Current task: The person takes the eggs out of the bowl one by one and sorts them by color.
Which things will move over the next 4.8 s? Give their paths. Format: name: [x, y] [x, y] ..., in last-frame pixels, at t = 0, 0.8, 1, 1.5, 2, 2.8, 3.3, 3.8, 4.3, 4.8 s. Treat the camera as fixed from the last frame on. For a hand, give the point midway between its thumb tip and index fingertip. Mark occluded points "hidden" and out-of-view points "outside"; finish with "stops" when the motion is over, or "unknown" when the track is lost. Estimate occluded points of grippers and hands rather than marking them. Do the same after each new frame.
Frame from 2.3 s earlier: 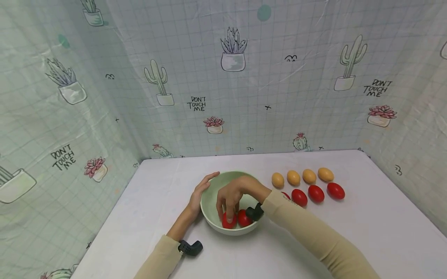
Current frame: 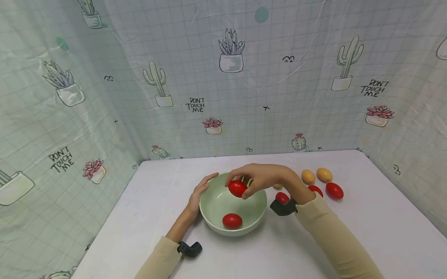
red egg: [238, 188] [256, 186] [260, 186] [279, 182] [305, 180] [335, 180] [351, 182] [354, 189] stops
right hand: [233, 194] [251, 189] [257, 189] [275, 185] [301, 183] [331, 180] [346, 182] [351, 188] stops

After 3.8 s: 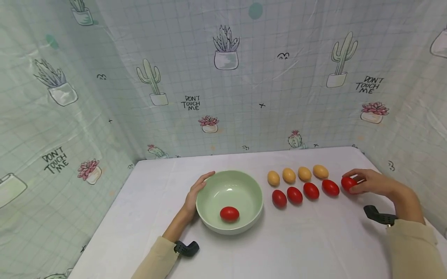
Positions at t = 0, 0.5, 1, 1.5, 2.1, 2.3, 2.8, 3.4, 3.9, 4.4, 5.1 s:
right hand: [347, 185] [348, 187] [348, 186] [349, 184] [344, 176] [338, 173] [319, 172] [295, 173] [276, 178] [244, 180] [218, 194]

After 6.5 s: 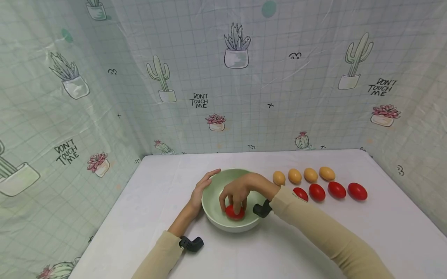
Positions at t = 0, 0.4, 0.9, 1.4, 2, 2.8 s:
red egg: [235, 212] [232, 203] [238, 191] [258, 179] [297, 175] [343, 172]
right hand: [229, 213] [227, 204] [233, 193] [255, 180] [294, 176] [340, 171]

